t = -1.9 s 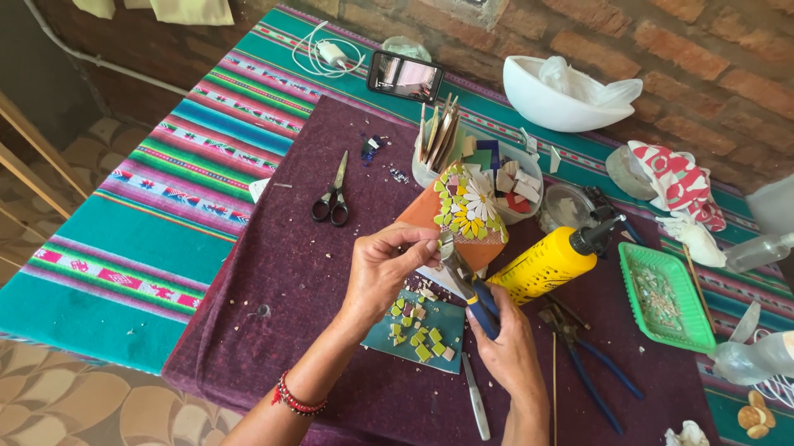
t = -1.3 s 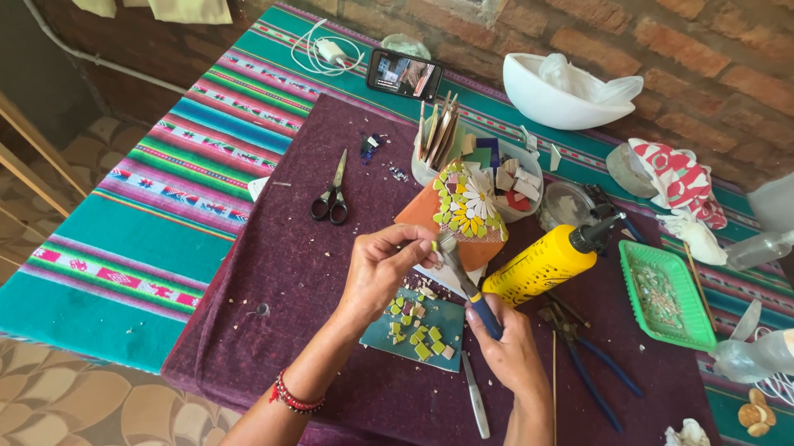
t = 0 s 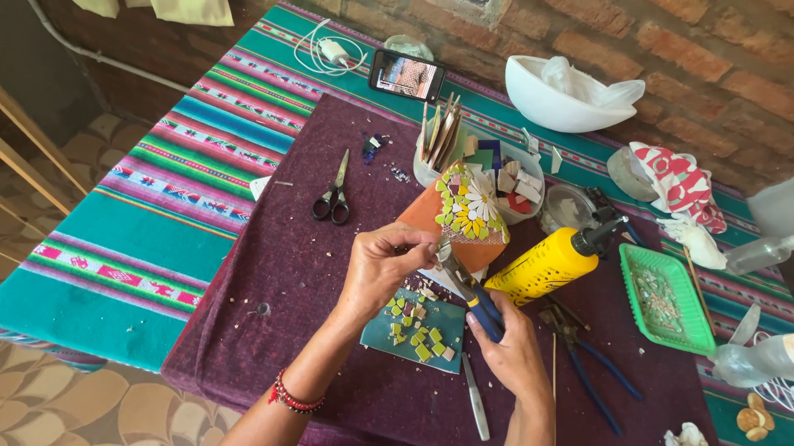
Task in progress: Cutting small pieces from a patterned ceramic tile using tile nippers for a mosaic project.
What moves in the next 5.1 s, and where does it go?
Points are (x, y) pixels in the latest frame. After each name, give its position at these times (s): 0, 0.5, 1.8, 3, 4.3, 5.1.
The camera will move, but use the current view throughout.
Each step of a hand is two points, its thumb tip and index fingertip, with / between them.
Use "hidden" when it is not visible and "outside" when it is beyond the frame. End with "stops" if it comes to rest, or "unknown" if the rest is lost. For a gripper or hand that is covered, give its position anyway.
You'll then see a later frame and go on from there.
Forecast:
blue-handled tile nippers: (470, 290) (469, 292) (487, 284) (466, 272) (476, 277) (472, 280)
small green tile piece: (438, 247) (438, 249) (436, 239) (481, 276) (435, 223) (433, 233)
left hand: (434, 245)/(438, 243) (433, 247)/(439, 246) (420, 234)/(431, 237) (482, 278)/(484, 273) (427, 228)/(430, 223) (430, 234)/(429, 225)
right hand: (469, 316)/(477, 300) (470, 319)/(473, 307) (478, 313)/(477, 299) (439, 311)/(493, 277) (468, 308)/(467, 301) (478, 308)/(486, 285)

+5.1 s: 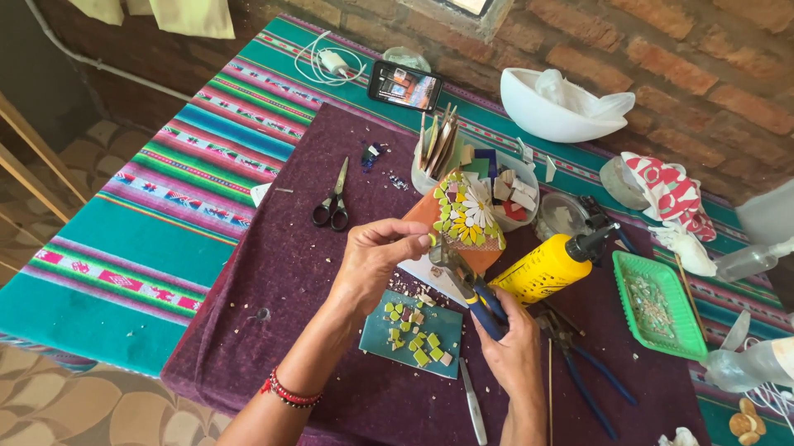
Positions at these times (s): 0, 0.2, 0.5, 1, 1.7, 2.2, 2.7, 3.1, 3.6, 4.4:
right hand: (475, 314)/(483, 291) (476, 314)/(482, 292) (475, 314)/(483, 291) (475, 315)/(481, 295) (472, 318)/(482, 306) (474, 321)/(481, 316) (476, 322)/(483, 302) stops

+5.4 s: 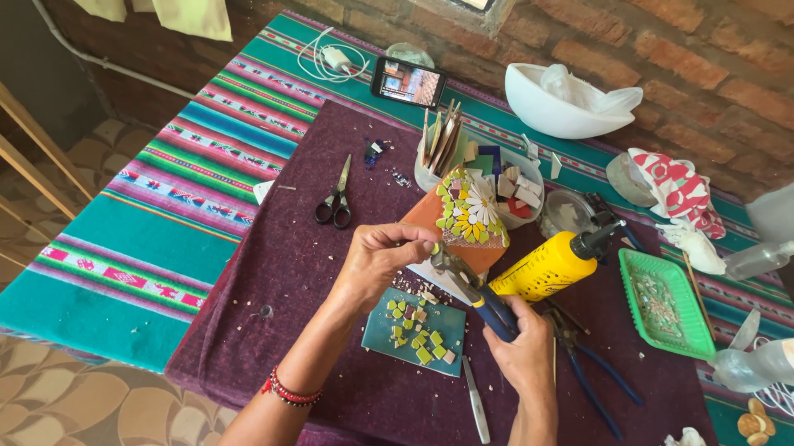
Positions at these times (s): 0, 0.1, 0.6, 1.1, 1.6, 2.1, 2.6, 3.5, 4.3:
blue-handled tile nippers: (474, 290) (474, 290) (474, 286) (474, 286) (475, 288) (483, 281) (490, 276) (483, 272) (458, 268)
small green tile piece: (435, 248) (436, 247) (434, 246) (436, 246) (435, 247) (436, 241) (434, 242) (443, 246) (483, 276)
left hand: (431, 243)/(437, 238) (431, 242)/(437, 236) (427, 240)/(436, 237) (432, 247)/(430, 234) (432, 247)/(431, 235) (428, 243)/(433, 227) (430, 242)/(429, 234) (442, 254)/(439, 242) (481, 276)/(486, 276)
right hand: (486, 324)/(489, 309) (485, 322)/(490, 309) (492, 329)/(493, 298) (488, 328)/(494, 295) (485, 325)/(488, 308) (484, 315)/(490, 314) (481, 309)/(497, 323) (481, 307)/(483, 318) (435, 306)/(473, 282)

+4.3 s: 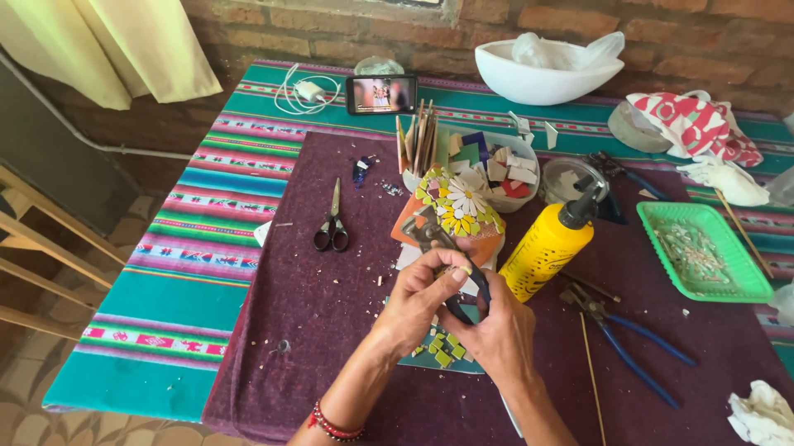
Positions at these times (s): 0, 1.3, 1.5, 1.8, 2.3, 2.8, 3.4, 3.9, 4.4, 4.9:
blue-handled tile nippers: (452, 265) (491, 239) (494, 240) (480, 265) (489, 270) (481, 283) stops
small green tile piece: (465, 270) (436, 230) (434, 226) (427, 238) (423, 233) (436, 248) stops
left hand: (462, 271)/(469, 269) (424, 230)/(430, 230) (429, 229)/(430, 217) (423, 242)/(423, 229) (420, 237)/(420, 222) (434, 253)/(435, 238) stops
right hand: (437, 308)/(471, 276) (461, 254)/(461, 276) (477, 252)/(483, 263) (470, 280)/(481, 274) (483, 294)/(486, 281) (475, 305)/(481, 287) (473, 302)/(474, 272) (469, 303)/(465, 274) (476, 306)/(463, 291) (475, 308)/(473, 311)

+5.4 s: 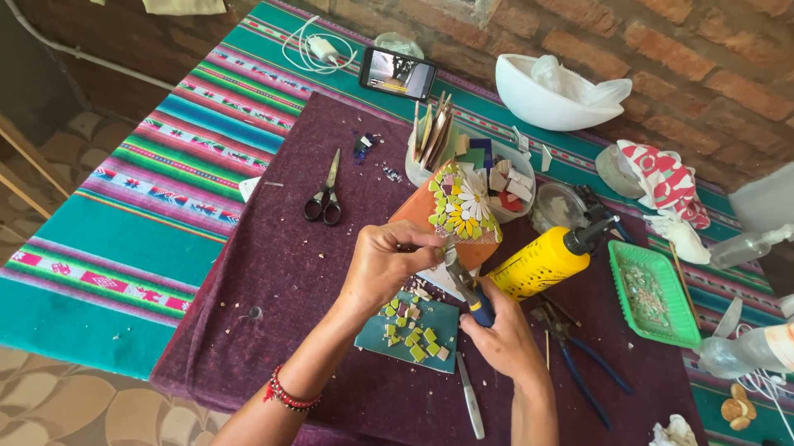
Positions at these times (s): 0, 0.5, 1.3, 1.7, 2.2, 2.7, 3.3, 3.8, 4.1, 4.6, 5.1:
small green tile piece: (444, 249) (442, 250) (444, 238) (445, 238) (444, 236) (438, 232) (443, 234) (438, 243) (439, 245) (438, 251) (440, 257)
left hand: (444, 251)/(446, 241) (442, 254)/(445, 243) (444, 249)/(444, 231) (444, 248)/(443, 232) (440, 247)/(411, 203) (437, 241)/(431, 224) (439, 242)/(438, 230) (437, 247)/(435, 216) (436, 249)/(438, 240) (433, 248)/(435, 241) (435, 256)/(437, 248)

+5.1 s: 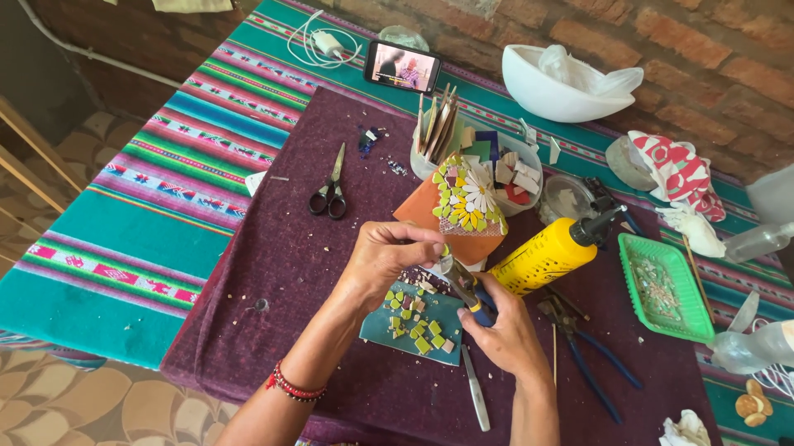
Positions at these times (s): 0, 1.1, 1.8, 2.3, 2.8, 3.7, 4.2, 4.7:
blue-handled tile nippers: (469, 290) (471, 289) (484, 279) (482, 278) (482, 278) (478, 281) (469, 283) (468, 286)
small green tile piece: (445, 250) (446, 250) (440, 235) (438, 228) (441, 234) (445, 232) (440, 246) (443, 250)
left hand: (440, 249)/(442, 241) (443, 251)/(445, 240) (435, 233)/(436, 229) (443, 239)/(442, 220) (445, 243)/(418, 207) (438, 239)/(443, 235) (435, 246)/(438, 235) (442, 246)/(444, 239)
right hand: (462, 311)/(461, 271) (470, 313)/(467, 306) (477, 311)/(473, 299) (476, 312)/(474, 301) (475, 313)/(472, 298) (475, 313)/(469, 299) (470, 311)/(470, 302) (466, 314)/(462, 294)

